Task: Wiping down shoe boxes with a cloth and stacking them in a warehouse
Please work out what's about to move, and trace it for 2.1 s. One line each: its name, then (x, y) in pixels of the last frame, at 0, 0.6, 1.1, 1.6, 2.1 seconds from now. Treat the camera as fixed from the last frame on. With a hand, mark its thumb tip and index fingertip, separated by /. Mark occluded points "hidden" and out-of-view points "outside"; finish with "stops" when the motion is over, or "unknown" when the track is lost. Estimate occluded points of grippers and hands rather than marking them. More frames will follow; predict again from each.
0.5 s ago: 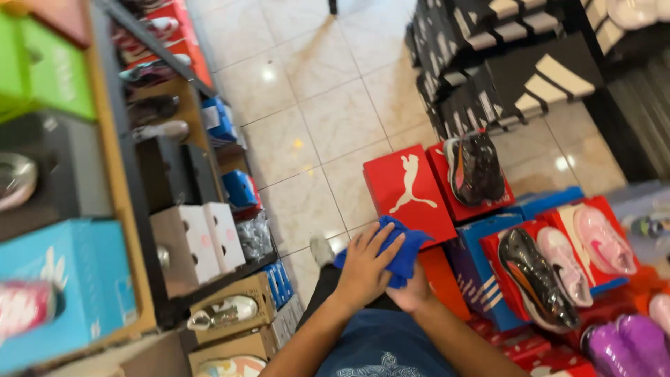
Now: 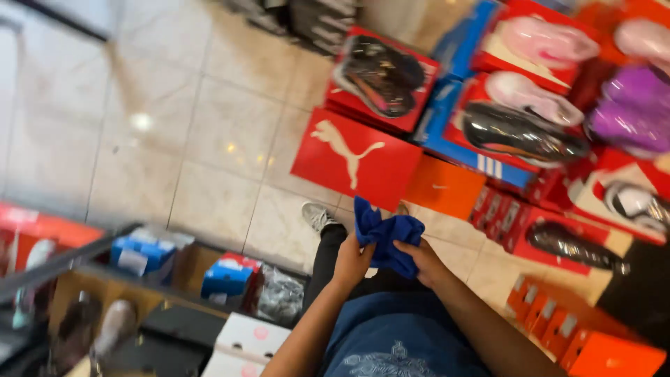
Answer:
blue cloth: (386, 239) (453, 219) (451, 200) (446, 206) (449, 229)
orange Nike shoe box: (443, 187) (443, 187) (432, 183) (429, 191) (437, 204)
left hand: (374, 239)/(372, 235) (415, 217)/(404, 209) (414, 191)/(398, 179) (404, 190)/(389, 184) (410, 202)/(392, 196)
right hand: (390, 239)/(394, 229) (458, 223)/(458, 219) (456, 202)/(460, 197) (456, 207)/(459, 205) (457, 229)/(460, 228)

